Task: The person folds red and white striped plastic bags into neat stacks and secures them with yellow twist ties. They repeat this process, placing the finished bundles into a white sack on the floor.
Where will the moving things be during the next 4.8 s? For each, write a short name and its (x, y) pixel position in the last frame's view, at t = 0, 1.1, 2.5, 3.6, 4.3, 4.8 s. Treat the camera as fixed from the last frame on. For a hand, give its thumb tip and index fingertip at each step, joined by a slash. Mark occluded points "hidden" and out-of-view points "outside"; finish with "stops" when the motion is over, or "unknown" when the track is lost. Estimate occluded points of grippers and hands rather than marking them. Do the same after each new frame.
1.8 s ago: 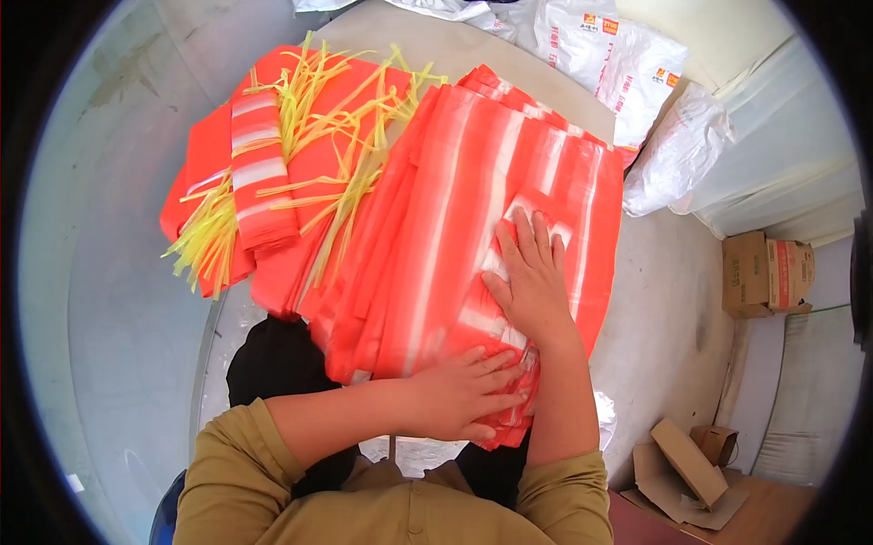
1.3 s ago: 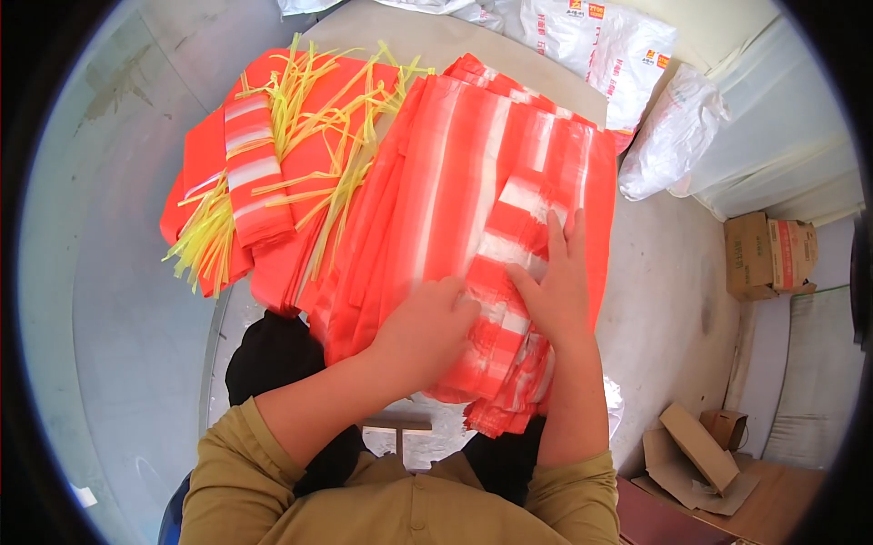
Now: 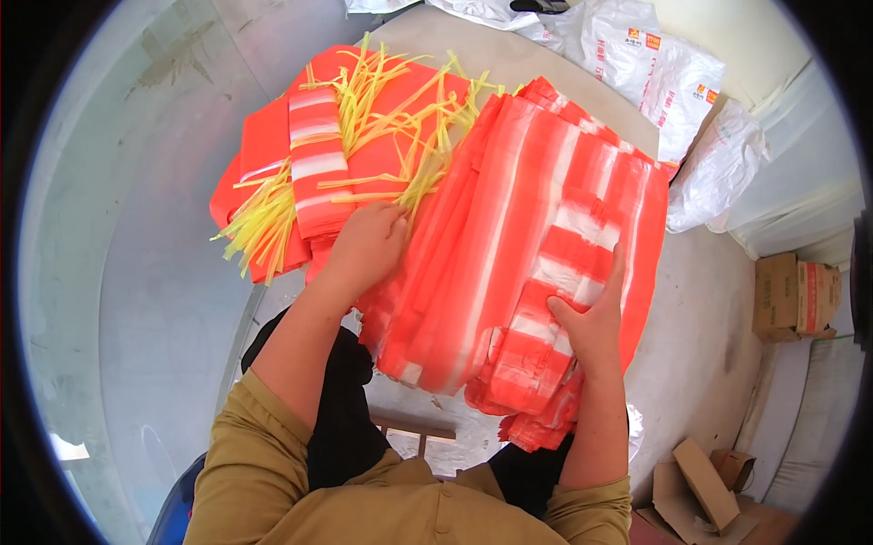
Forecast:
yellow twist tie: hidden (494, 225) (596, 291) (567, 270) (574, 297) (570, 304)
left hand: (402, 219)/(402, 209) (544, 312)/(549, 290) (530, 319)/(543, 269) (558, 327)/(569, 306) (556, 294)/(562, 282) (563, 301)/(563, 295)
right hand: (556, 298)/(616, 242) (579, 312)/(595, 275) (599, 304)/(602, 289) (560, 300)/(566, 282) (565, 306)/(571, 294) (574, 306)/(575, 298)

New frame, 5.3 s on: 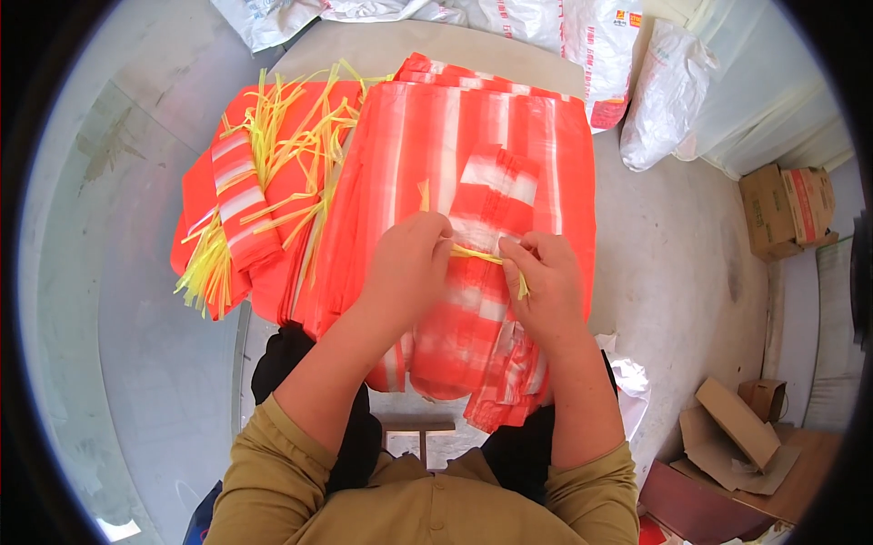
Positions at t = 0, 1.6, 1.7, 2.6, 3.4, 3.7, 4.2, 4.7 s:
left hand: (450, 242)/(446, 239) (449, 246)/(457, 219) (458, 250)/(466, 224) (474, 258)/(468, 257) (470, 265)/(469, 259) (472, 265)/(472, 256) (469, 262)/(469, 256) (452, 247)/(448, 246)
right hand: (506, 259)/(504, 249) (482, 261)/(484, 261) (482, 261)/(483, 260) (486, 271)/(486, 256) (493, 264)/(482, 248) (496, 261)/(490, 245) (492, 271)/(490, 260) (497, 275)/(499, 271)

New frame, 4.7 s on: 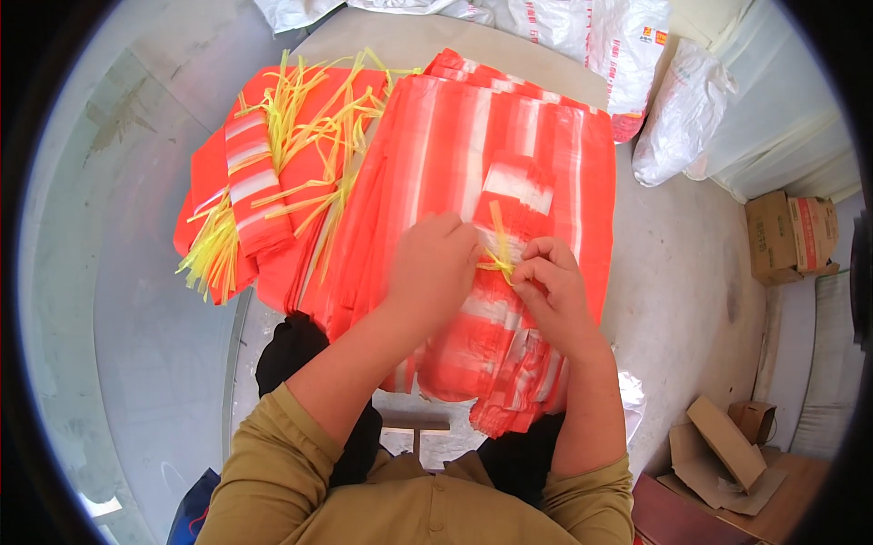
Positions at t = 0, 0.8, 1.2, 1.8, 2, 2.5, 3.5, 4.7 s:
folded red and white striped bag bundle: (494, 277) (483, 268) (487, 268) (522, 259) (531, 260) (712, 296) (567, 428) (575, 413)
yellow twist tie: (501, 264) (463, 249) (480, 258) (524, 244) (525, 245) (729, 269) (576, 419) (585, 404)
left hand: (473, 249)/(469, 247) (467, 277)/(463, 254) (478, 275)/(478, 261) (498, 318)/(497, 285) (496, 348)/(501, 311) (473, 297)/(494, 244) (454, 282)/(477, 232) (459, 287)/(479, 236)
right hand: (516, 280)/(518, 277) (542, 283)/(550, 229) (512, 268)/(539, 219) (530, 286)/(556, 235) (536, 291)/(551, 241) (705, 319)/(728, 288) (555, 445)/(569, 431) (534, 436)/(553, 424)

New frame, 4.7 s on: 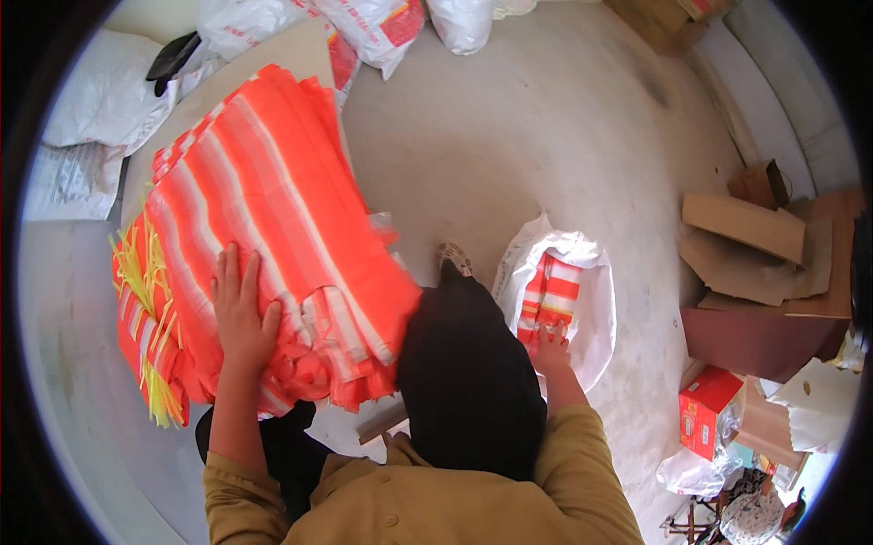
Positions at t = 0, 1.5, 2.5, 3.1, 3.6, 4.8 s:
red and white striped plastic bag: (273, 225) (273, 225) (273, 225) (270, 205) (263, 209) (262, 216)
left hand: (276, 298)/(254, 251) (253, 295)/(232, 255) (283, 295)/(283, 283) (188, 321)/(198, 302) (223, 348)/(209, 314) (235, 320)/(225, 283)
right hand: (530, 350)/(544, 326) (336, 327)/(305, 300) (303, 284)/(280, 266) (299, 250)/(288, 246) (290, 271)/(279, 265) (307, 340)/(288, 341)

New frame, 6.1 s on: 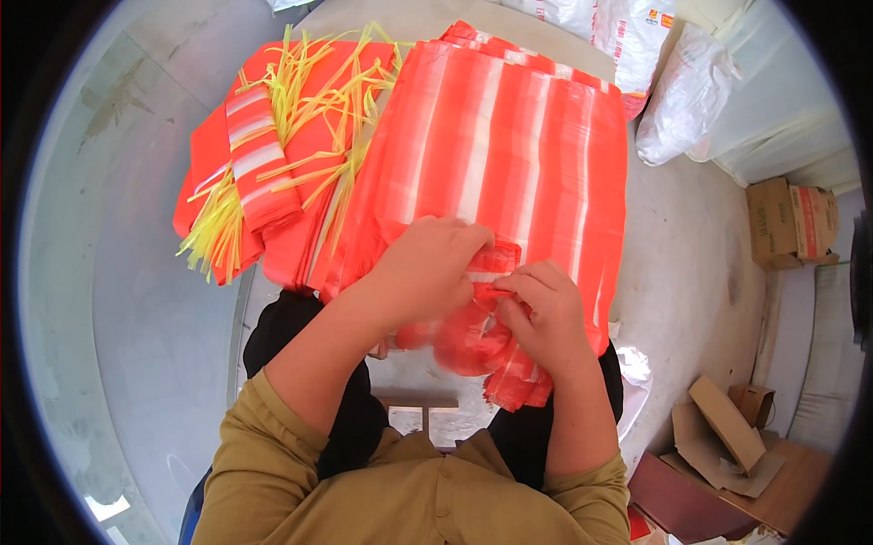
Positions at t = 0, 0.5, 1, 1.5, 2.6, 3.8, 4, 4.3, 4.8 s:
left hand: (463, 269)/(481, 247) (481, 276)/(480, 266) (475, 258)/(491, 240) (478, 259)/(491, 242) (468, 288)/(483, 279) (460, 307)/(489, 293) (465, 306)/(493, 291) (467, 302)/(492, 289) (483, 262)/(481, 252)
right hand: (505, 298)/(501, 283) (556, 268)/(559, 253) (611, 277)/(617, 248) (614, 330)/(581, 293) (569, 243)/(531, 237) (546, 238)/(537, 214) (514, 265)/(518, 235) (502, 267)/(508, 241) (518, 260)/(519, 244)

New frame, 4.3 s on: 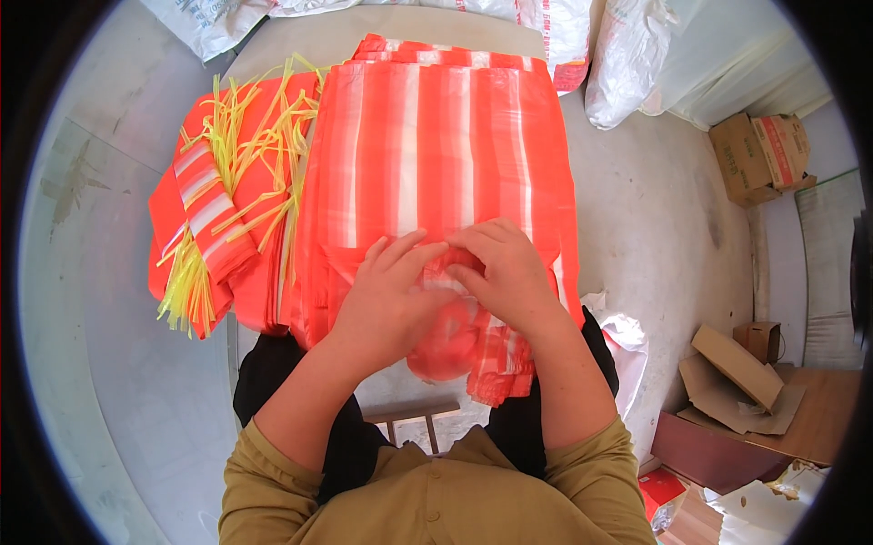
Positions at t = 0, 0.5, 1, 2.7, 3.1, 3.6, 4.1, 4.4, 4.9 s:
red and white striped plastic bag: (438, 174) (437, 174) (438, 170) (432, 211) (428, 208) (430, 213) (429, 208) stops
left hand: (427, 309)/(448, 291) (434, 266)/(430, 257) (433, 274)/(432, 254) (410, 323)/(427, 293) (402, 309)/(417, 295) (375, 319)/(382, 298) (363, 282)/(345, 286) (364, 269)/(345, 277) (352, 258)/(338, 264)
right hand: (454, 267)/(454, 241) (467, 257)/(464, 241) (471, 291)/(455, 266) (492, 309)/(466, 296) (507, 318)/(482, 281) (511, 316)/(474, 302) (516, 280)/(498, 247) (537, 269)/(535, 266) (533, 248)/(534, 249)

